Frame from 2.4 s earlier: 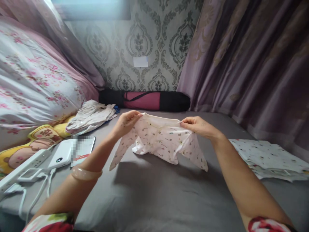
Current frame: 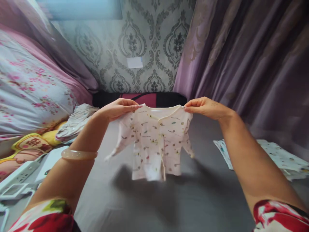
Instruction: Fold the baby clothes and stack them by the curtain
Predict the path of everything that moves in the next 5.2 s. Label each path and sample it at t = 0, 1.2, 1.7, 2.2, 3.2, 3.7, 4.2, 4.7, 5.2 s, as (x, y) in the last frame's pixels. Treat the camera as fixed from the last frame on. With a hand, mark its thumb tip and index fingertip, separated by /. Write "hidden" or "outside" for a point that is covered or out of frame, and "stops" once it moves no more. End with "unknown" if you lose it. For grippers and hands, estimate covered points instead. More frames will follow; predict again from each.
white patterned baby shirt: (158, 140) (159, 178) (157, 164) (155, 148) (154, 145) stops
right hand: (184, 110)/(183, 112) (186, 123)/(183, 126) (171, 135)/(171, 137) (168, 128)/(169, 129) (170, 121)/(170, 126) (189, 148)/(191, 145) (193, 147)/(190, 145) (203, 144)/(198, 144) (199, 141)/(201, 141)

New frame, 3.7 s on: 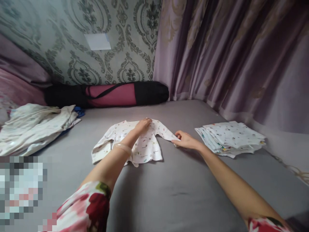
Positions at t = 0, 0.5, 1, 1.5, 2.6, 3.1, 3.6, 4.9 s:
left hand: (149, 124)/(153, 123) (153, 125)/(155, 122) (155, 126)/(155, 122) (157, 128)/(157, 123) (159, 130)/(158, 122) (157, 130)/(158, 123) (159, 130)/(158, 122) (99, 148)/(94, 154)
right hand: (173, 141)/(175, 136) (177, 138)/(174, 137) (186, 134)/(182, 135) (182, 131)/(184, 131) (185, 126)/(185, 124) (156, 128)/(159, 123) (173, 132)/(176, 126) (137, 124)/(137, 118)

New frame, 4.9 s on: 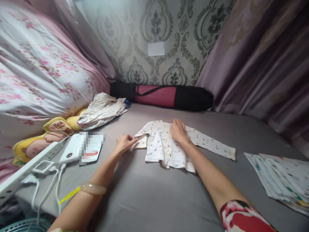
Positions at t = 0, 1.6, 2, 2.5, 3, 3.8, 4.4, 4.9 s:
left hand: (138, 139)/(133, 141) (124, 125)/(125, 123) (122, 127)/(124, 125) (119, 123)/(115, 124) (140, 143)/(136, 148) (151, 153)/(146, 155) (151, 157)/(149, 150) (146, 154)/(149, 152)
right hand: (172, 126)/(173, 121) (150, 128)/(151, 122) (150, 128)/(151, 123) (152, 124)/(152, 121) (196, 148)/(195, 153) (193, 171)/(193, 169) (196, 165)/(192, 162) (195, 165)/(192, 162)

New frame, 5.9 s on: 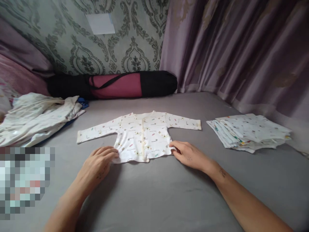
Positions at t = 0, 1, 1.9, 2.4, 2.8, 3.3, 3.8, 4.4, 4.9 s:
left hand: (108, 160)/(119, 158) (179, 152)/(178, 153) (177, 151)/(178, 156) (188, 163)/(187, 165) (188, 176)/(186, 175) (145, 163)/(141, 159) (142, 159)/(144, 156) (148, 162)/(149, 163) (145, 162)/(152, 152)
right hand: (176, 151)/(170, 151) (174, 125)/(170, 126) (177, 124)/(170, 125) (157, 132)/(156, 124) (155, 137)/(156, 126) (151, 148)/(148, 144) (148, 148)/(152, 154) (147, 146)/(147, 151) (163, 141)/(157, 135)

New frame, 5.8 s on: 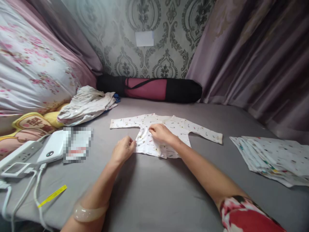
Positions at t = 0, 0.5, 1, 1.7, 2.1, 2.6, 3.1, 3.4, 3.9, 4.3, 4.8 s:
left hand: (133, 140)/(132, 144) (136, 143)/(133, 147) (134, 146)/(132, 147) (134, 146)/(132, 146) (134, 146)/(131, 147) (143, 143)/(143, 144) (158, 158)/(167, 154) (158, 158)/(165, 156) (163, 154)/(164, 154) (163, 156)/(167, 149) (163, 157)/(167, 150)
right hand: (152, 131)/(151, 134) (138, 124)/(137, 122) (134, 125)/(135, 123) (138, 141)/(142, 131) (145, 161)/(140, 154) (161, 150)/(159, 153) (172, 151)/(167, 141) (178, 162)/(170, 151) (191, 152)/(194, 155) (192, 153)/(192, 155) (196, 154)/(192, 152)

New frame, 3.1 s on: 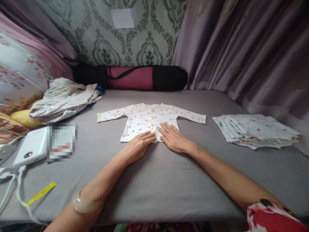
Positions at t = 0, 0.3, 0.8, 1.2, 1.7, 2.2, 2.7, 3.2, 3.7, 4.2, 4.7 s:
left hand: (150, 143)/(158, 138) (149, 142)/(156, 140) (153, 138)/(155, 139) (154, 140)/(158, 134) (154, 141)/(157, 135) (163, 131)/(162, 123) (163, 121)/(163, 122) (174, 112)/(176, 108) (180, 114)/(175, 108) (182, 116)/(177, 107) (181, 117)/(176, 107)
right hand: (162, 135)/(157, 127) (168, 144)/(161, 135) (180, 134)/(182, 136) (180, 134)/(181, 136) (184, 134)/(181, 134) (164, 129)/(165, 120) (197, 112)/(198, 112) (202, 112)/(202, 111) (206, 100)/(205, 102) (203, 94)/(201, 96) (199, 92)/(197, 95)

